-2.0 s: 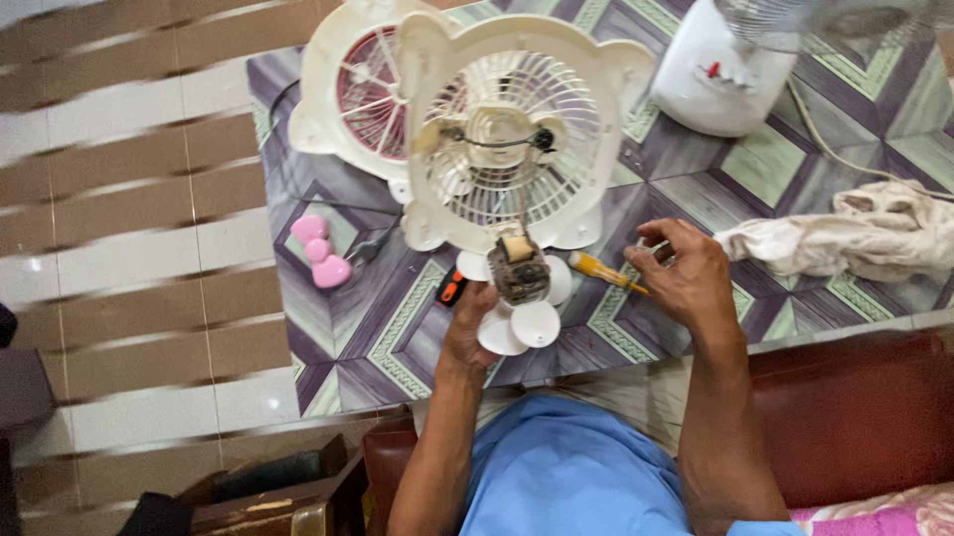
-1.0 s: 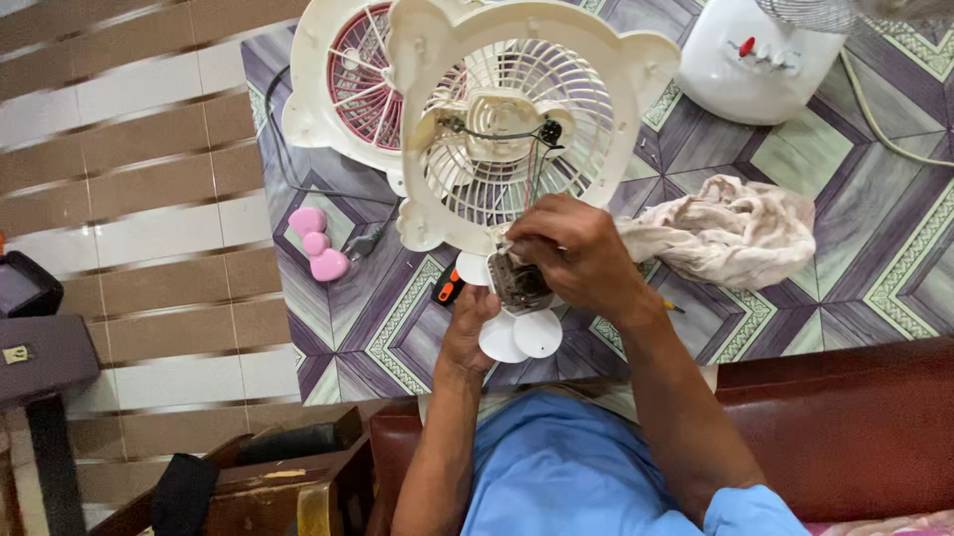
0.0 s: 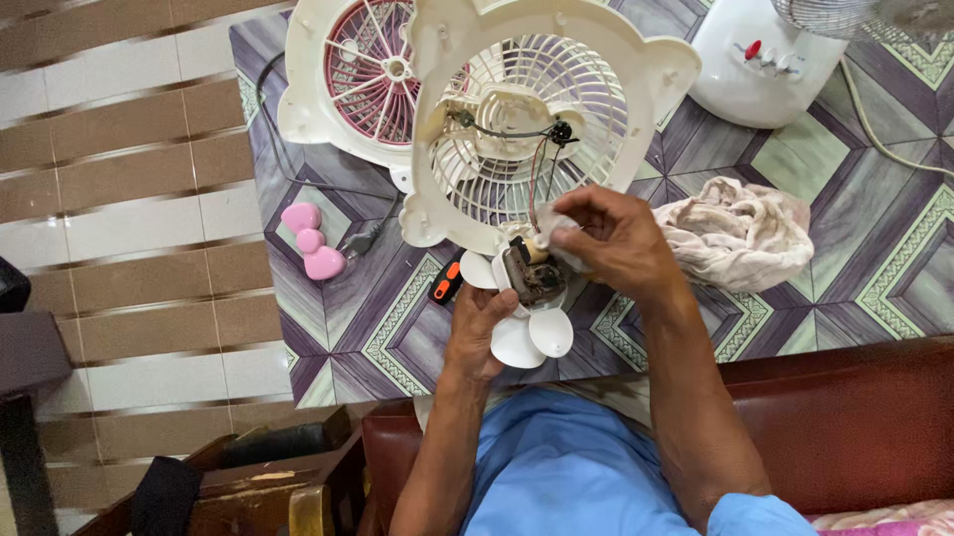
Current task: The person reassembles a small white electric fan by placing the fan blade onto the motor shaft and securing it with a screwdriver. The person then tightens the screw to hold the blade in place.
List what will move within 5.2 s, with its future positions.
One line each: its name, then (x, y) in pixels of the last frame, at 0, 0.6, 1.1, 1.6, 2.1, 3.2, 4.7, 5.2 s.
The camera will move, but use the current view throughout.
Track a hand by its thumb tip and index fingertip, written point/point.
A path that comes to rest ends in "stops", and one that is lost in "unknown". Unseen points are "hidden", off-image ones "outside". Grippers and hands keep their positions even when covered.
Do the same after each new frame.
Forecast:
off-white cleaning rag: (730, 235) (729, 235) (733, 233) (732, 233) (731, 231) (733, 232) (708, 248) (720, 242)
left hand: (516, 295)/(509, 250) (511, 292)/(505, 248) (506, 289)/(508, 254) (502, 288)/(511, 252) (503, 284)/(506, 252) stops
right hand: (557, 238)/(555, 218) (549, 245)/(549, 231) (559, 253)/(559, 248) (560, 272)/(551, 259) (524, 261)/(532, 262) (566, 242)/(562, 235) (538, 282)/(529, 273) (560, 261)/(559, 252)

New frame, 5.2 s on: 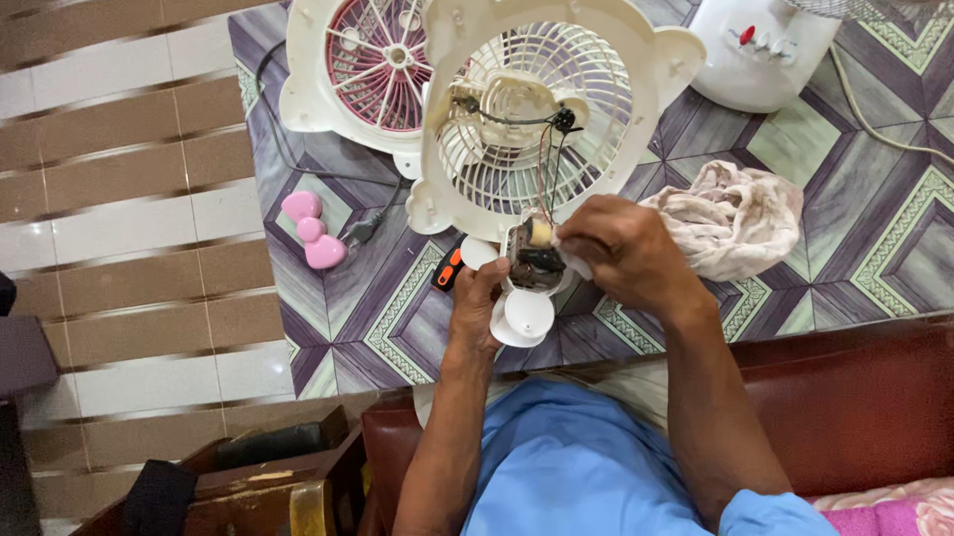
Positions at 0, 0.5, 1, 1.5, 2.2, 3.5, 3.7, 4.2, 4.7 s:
off-white cleaning rag: (724, 220) (726, 214) (727, 215) (725, 214) (726, 215) (736, 213) (732, 214) (734, 218) (753, 228)
right hand: (563, 247)/(561, 237) (570, 259)/(568, 248) (560, 277)/(556, 260) (553, 277)/(547, 268) (551, 279)/(545, 271) (567, 216)/(567, 209) (551, 237)/(546, 226) (555, 238)/(550, 231) (565, 222)/(558, 211)

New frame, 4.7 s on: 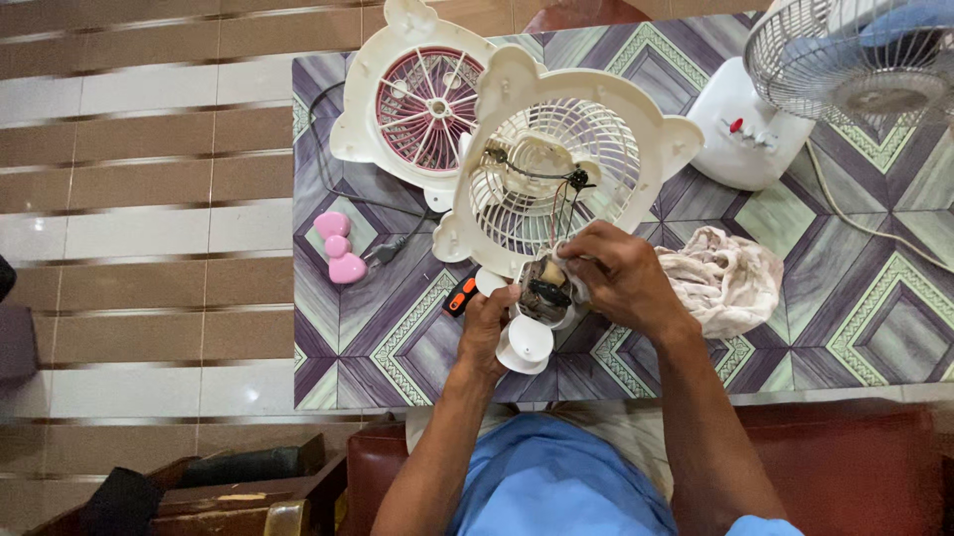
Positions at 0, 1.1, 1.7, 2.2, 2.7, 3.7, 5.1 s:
fan motor with white blades: (535, 311) (543, 307) (546, 310) (547, 308) (544, 306) (524, 300) (514, 298)
left hand: (514, 289)/(526, 273) (523, 286)/(532, 268) (528, 284)/(534, 267) (524, 282)/(533, 274) (516, 281)/(530, 280) (491, 276)/(527, 265) (487, 270)/(522, 260)
right hand: (567, 265)/(561, 255) (563, 280)/(563, 272) (545, 277)/(539, 270) (542, 253)/(539, 252) (537, 259)/(526, 252) (573, 280)/(571, 265) (562, 305)/(561, 298)

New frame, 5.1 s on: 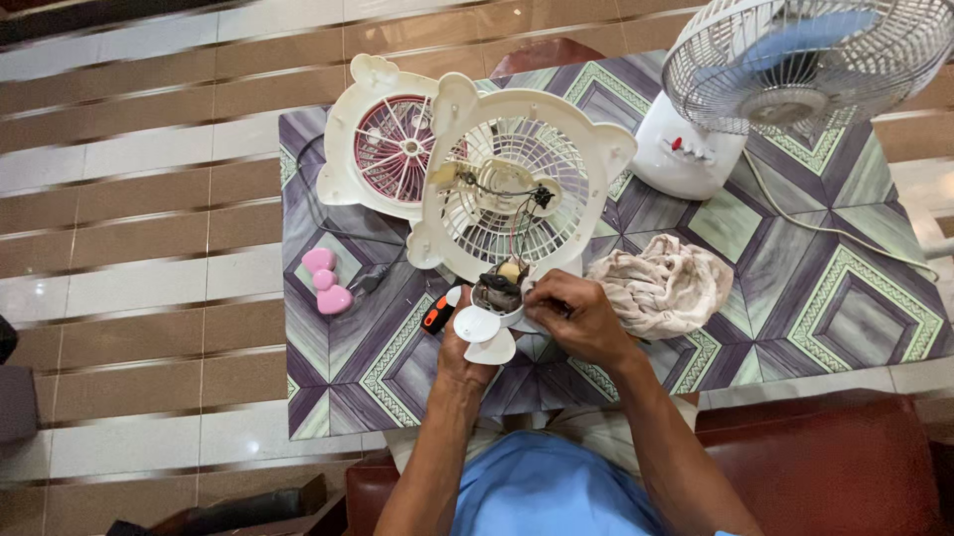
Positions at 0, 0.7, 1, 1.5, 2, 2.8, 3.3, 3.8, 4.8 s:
fan motor with white blades: (489, 310) (497, 309) (498, 310) (498, 312) (503, 310) (504, 311) (503, 313) (509, 313) (513, 316)
off-white cleaning rag: (666, 286) (661, 270) (661, 269) (648, 265) (655, 268) (647, 271) (654, 269) (659, 272) (647, 270)
left hand: (462, 285)/(493, 274) (465, 289)/(493, 276) (467, 288)/(494, 273) (470, 289)/(497, 277) (474, 286)/(502, 276) (475, 290)/(504, 276) (475, 290)/(506, 281) (479, 289)/(507, 278) (483, 293)/(505, 280)
right hand: (529, 309)/(527, 302) (542, 286)/(540, 277) (549, 277)/(547, 267) (549, 311)/(524, 296) (546, 292)/(540, 279) (538, 298)/(534, 287) (548, 295)/(543, 292) (531, 241)/(535, 236) (519, 211)/(518, 203)

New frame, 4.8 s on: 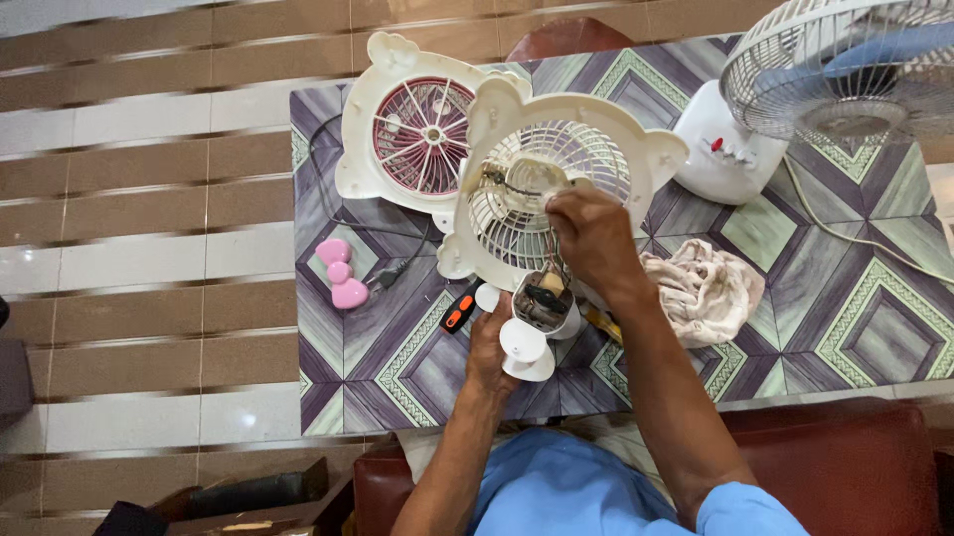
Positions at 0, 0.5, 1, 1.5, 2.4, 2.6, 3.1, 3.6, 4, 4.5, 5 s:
fan motor with white blades: (534, 320) (534, 319) (537, 321) (536, 321) (546, 300) (549, 291) (556, 255) (584, 238) (600, 214) (584, 206) (572, 201)
cream rear fan housing with grille: (555, 191) (555, 191) (555, 191) (555, 191) (555, 191) (555, 191) (555, 191) (553, 189) (546, 201) (549, 219) (551, 221)
off-white cleaning rag: (702, 293) (693, 288) (697, 285) (711, 281) (728, 304) stops
left hand: (504, 295)/(526, 281) (504, 293)/(528, 282) (507, 294)/(523, 280) (507, 295)/(525, 282) (521, 295)/(504, 283) (542, 301)/(513, 281) (556, 279)/(538, 251) (470, 211)/(440, 186) (461, 245)/(441, 233) (507, 304)/(474, 292) (548, 264)/(518, 202)
right hand: (550, 214)/(549, 205) (521, 187)/(515, 178) (552, 271)/(544, 262) (616, 293)/(603, 286) (540, 343)/(568, 267) (546, 320)/(571, 258) (582, 260)/(569, 259) (623, 232)/(602, 236) (640, 203)/(606, 208) (621, 198)/(589, 209) (605, 194)/(576, 216)

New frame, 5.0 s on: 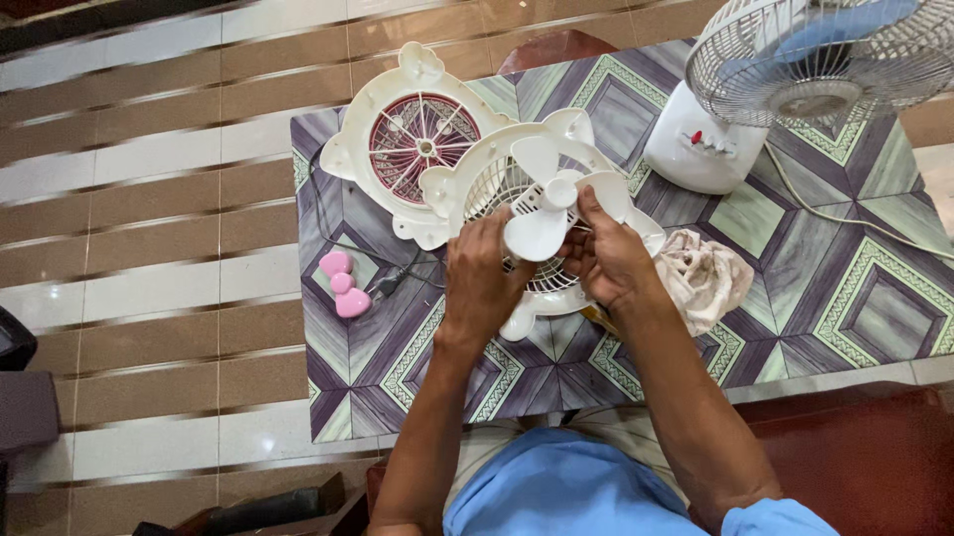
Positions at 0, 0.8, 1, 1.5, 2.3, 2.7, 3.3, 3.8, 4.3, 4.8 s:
fan motor with white blades: (558, 198) (538, 197) (545, 189) (550, 186) (551, 183) (547, 183) (544, 186) (545, 167) (542, 182) (539, 196)
left hand: (538, 260)/(504, 202) (523, 249)/(499, 168) (523, 254)/(498, 170) (516, 249)/(487, 184) (494, 216)/(499, 215) (499, 209)/(502, 211) (503, 177)/(510, 194) (528, 162)/(531, 156) (527, 178)/(528, 177) (524, 196)/(531, 187)
right hand: (589, 188)/(564, 213) (569, 193)/(555, 211) (577, 192)/(561, 207) (583, 188)/(566, 204) (584, 183)/(562, 199) (580, 185)/(560, 200) (574, 190)/(558, 203) (577, 173)/(557, 187) (571, 185)/(558, 197) (563, 199)/(548, 202)

